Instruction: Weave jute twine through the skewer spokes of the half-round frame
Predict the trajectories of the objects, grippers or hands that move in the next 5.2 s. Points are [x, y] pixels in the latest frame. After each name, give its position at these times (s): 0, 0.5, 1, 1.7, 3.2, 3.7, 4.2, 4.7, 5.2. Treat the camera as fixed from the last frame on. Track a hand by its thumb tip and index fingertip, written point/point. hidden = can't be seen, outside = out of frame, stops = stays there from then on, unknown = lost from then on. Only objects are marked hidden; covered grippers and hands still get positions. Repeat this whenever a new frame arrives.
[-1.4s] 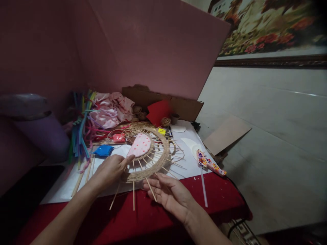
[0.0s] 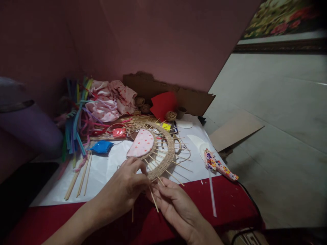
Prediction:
left hand: [145, 182]/[152, 188] [144, 177]/[150, 177] [146, 181]/[152, 187] [148, 178]/[150, 181] [154, 173]/[150, 179] [152, 172]/[150, 179] [151, 171]/[150, 178] [150, 174]/[150, 179] [150, 174]/[149, 180]
right hand: [156, 183]/[151, 176] [157, 182]/[151, 176] [157, 180]/[151, 174] [157, 179]/[150, 176] [157, 179]/[150, 180] [161, 183]/[151, 182] [236, 171]/[229, 170] [218, 169]/[216, 159] [219, 166]/[219, 160]

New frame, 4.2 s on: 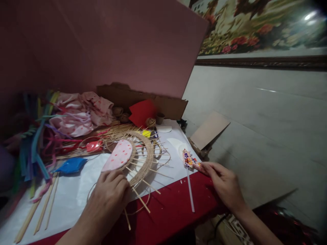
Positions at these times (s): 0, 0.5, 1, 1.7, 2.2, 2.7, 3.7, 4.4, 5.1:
floral-patterned hot glue gun with glue stick: [193, 162] [193, 161] [194, 160] [193, 158] [192, 160] [194, 160] [184, 178] [158, 193] [157, 193]
left hand: [128, 183]/[128, 191] [128, 186]/[128, 192] [128, 186]/[128, 193] [129, 187]/[129, 195] [130, 187]/[130, 197] [129, 187]/[130, 197] [129, 187]/[130, 197] [131, 188]/[132, 196] [131, 189]/[132, 198]
right hand: [204, 167]/[200, 167] [195, 168]/[193, 159] [196, 165]/[195, 159] [195, 168]/[193, 159] [193, 170]/[190, 156] [199, 169]/[192, 153] [181, 183]/[190, 211] [154, 202]/[162, 233] [154, 199]/[156, 224]

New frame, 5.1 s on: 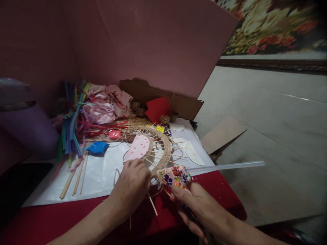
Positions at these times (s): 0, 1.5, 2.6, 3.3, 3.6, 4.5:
floral-patterned hot glue gun with glue stick: [175, 178] [178, 179] [210, 163] [205, 162] stops
right hand: [172, 184]/[171, 206] [174, 183]/[171, 199] [210, 165]/[207, 162] [209, 170]/[205, 167] [172, 178]/[164, 176] [161, 163]/[155, 171]

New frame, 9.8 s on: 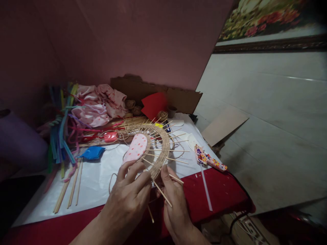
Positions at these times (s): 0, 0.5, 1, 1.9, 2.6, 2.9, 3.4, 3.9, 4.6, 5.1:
left hand: [152, 184]/[154, 191] [156, 183]/[155, 187] [155, 184]/[155, 189] [155, 186]/[154, 191] [151, 181]/[157, 180] [153, 183]/[158, 181] [153, 183]/[160, 180] [144, 177]/[151, 175] [148, 179]/[154, 175] [148, 179]/[155, 176]
right hand: [162, 166]/[156, 170] [162, 167]/[155, 168] [163, 167]/[156, 169] [164, 167]/[156, 168] [164, 166]/[156, 172] [164, 166]/[157, 172] [164, 167]/[156, 170] [162, 167]/[156, 172] [160, 168]/[156, 176] [160, 168]/[156, 177]

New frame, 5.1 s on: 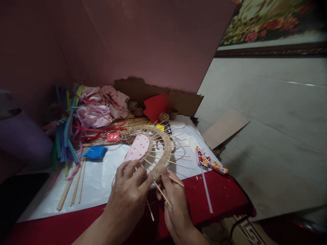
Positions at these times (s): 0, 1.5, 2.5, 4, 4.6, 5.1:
half-round skewer frame with jute weave and pink dotted center: [146, 153] [146, 154] [144, 159] [147, 160] stops
left hand: [150, 179]/[156, 176] [155, 184]/[157, 179] [156, 187]/[156, 188] [160, 190]/[160, 191] stops
right hand: [162, 169]/[158, 178] [163, 169]/[158, 176] [164, 174]/[161, 170] stops

